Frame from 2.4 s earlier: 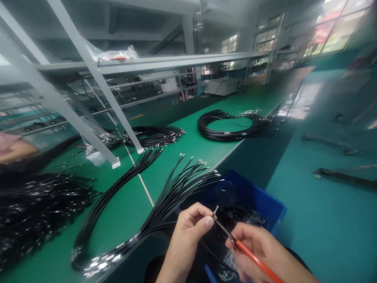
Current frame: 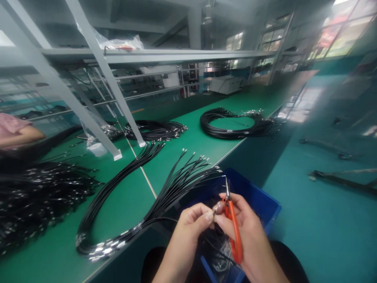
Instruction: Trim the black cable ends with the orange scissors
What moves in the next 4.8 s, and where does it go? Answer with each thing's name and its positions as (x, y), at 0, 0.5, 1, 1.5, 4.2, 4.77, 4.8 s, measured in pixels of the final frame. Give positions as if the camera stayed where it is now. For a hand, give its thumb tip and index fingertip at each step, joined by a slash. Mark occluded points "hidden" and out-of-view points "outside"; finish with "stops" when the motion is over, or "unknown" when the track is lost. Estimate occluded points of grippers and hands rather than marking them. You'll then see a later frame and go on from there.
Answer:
orange scissors: (232, 219) (236, 240) (235, 235) (240, 243) (259, 214) (258, 220) (261, 220)
black cable: (213, 247) (209, 244) (208, 241) (209, 241) hidden hidden hidden
black cable: hidden hidden hidden hidden (217, 195) (239, 241) (240, 239)
left hand: (215, 213)/(215, 225) (210, 213)/(210, 223) (210, 214)/(213, 224) (210, 214)/(211, 223) (200, 190)/(207, 187) (235, 232)/(237, 236) (235, 232)/(237, 236)
right hand: (215, 214)/(224, 196) (235, 249)/(223, 243) (229, 234)/(222, 237) (225, 253)/(224, 240) (245, 202)/(248, 193) (244, 217)/(246, 204) (246, 217)/(247, 204)

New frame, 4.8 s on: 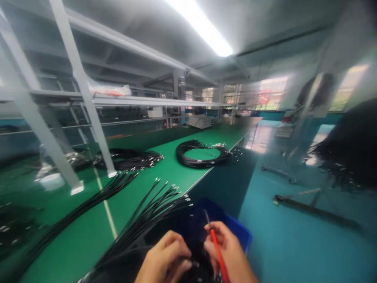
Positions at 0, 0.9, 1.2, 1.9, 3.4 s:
orange scissors: (215, 244) (210, 243) (209, 244) (207, 247) (202, 248)
black cable: (193, 263) (148, 263) (146, 265) (144, 268) (137, 254)
left hand: (189, 256)/(191, 261) (196, 257)/(198, 259) (193, 261)/(194, 263) (192, 262)/(192, 268) (178, 243)/(188, 245)
right hand: (203, 241)/(206, 230) (198, 234)/(204, 223) (197, 233)/(204, 224) (195, 237)/(201, 227) (192, 237)/(193, 230)

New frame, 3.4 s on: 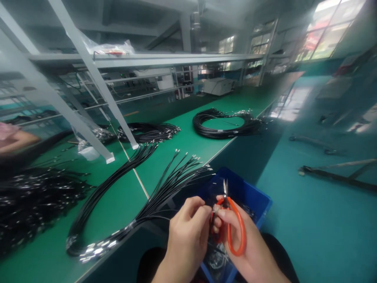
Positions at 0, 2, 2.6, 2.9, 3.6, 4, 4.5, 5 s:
orange scissors: (232, 217) hidden (223, 236) (224, 236) (228, 236) (228, 235) (240, 217) (231, 219)
black cable: (165, 219) (166, 209) (172, 208) (172, 208) (173, 208) (175, 207) (178, 213) (176, 214)
left hand: (206, 211)/(216, 214) (204, 207)/(204, 208) (208, 209)/(210, 210) (207, 208)/(210, 209) (208, 209)/(212, 209) (209, 206)/(214, 208) (216, 213)/(220, 218) (215, 213)/(217, 220)

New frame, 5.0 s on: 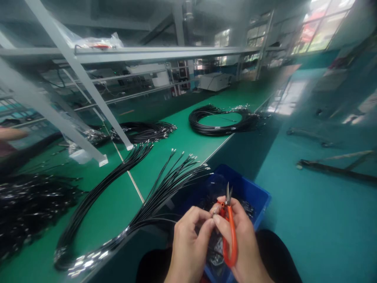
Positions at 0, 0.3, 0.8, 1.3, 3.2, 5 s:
black cable: (171, 221) (168, 221) (168, 223) (169, 224) (155, 221) (160, 217)
left hand: (213, 218)/(215, 226) (212, 217)/(213, 225) (210, 217)/(212, 226) (209, 218)/(212, 228) (201, 223)/(199, 228) (202, 218)/(202, 226)

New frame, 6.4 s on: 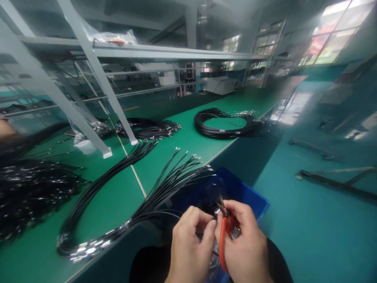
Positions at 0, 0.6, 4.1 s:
orange scissors: (224, 230) (226, 239) (241, 222)
black cable: (171, 215) (155, 215) (167, 222)
left hand: (212, 220)/(214, 230) (198, 211)/(198, 217) (218, 225)/(222, 229)
right hand: (217, 218)/(222, 206) (226, 245)/(211, 235) (229, 213)/(235, 201)

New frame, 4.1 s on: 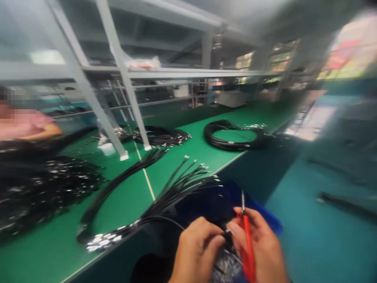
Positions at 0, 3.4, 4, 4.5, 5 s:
orange scissors: (247, 234) hidden hidden (260, 231) (264, 243)
black cable: (176, 223) (171, 216) hidden hidden hidden
black cable: (173, 178) (173, 178) (165, 188) (175, 171) (195, 222)
left hand: (224, 234)/(227, 239) (213, 228)/(211, 234) (166, 194)/(167, 196) (177, 178)/(178, 173) (235, 232)/(238, 233)

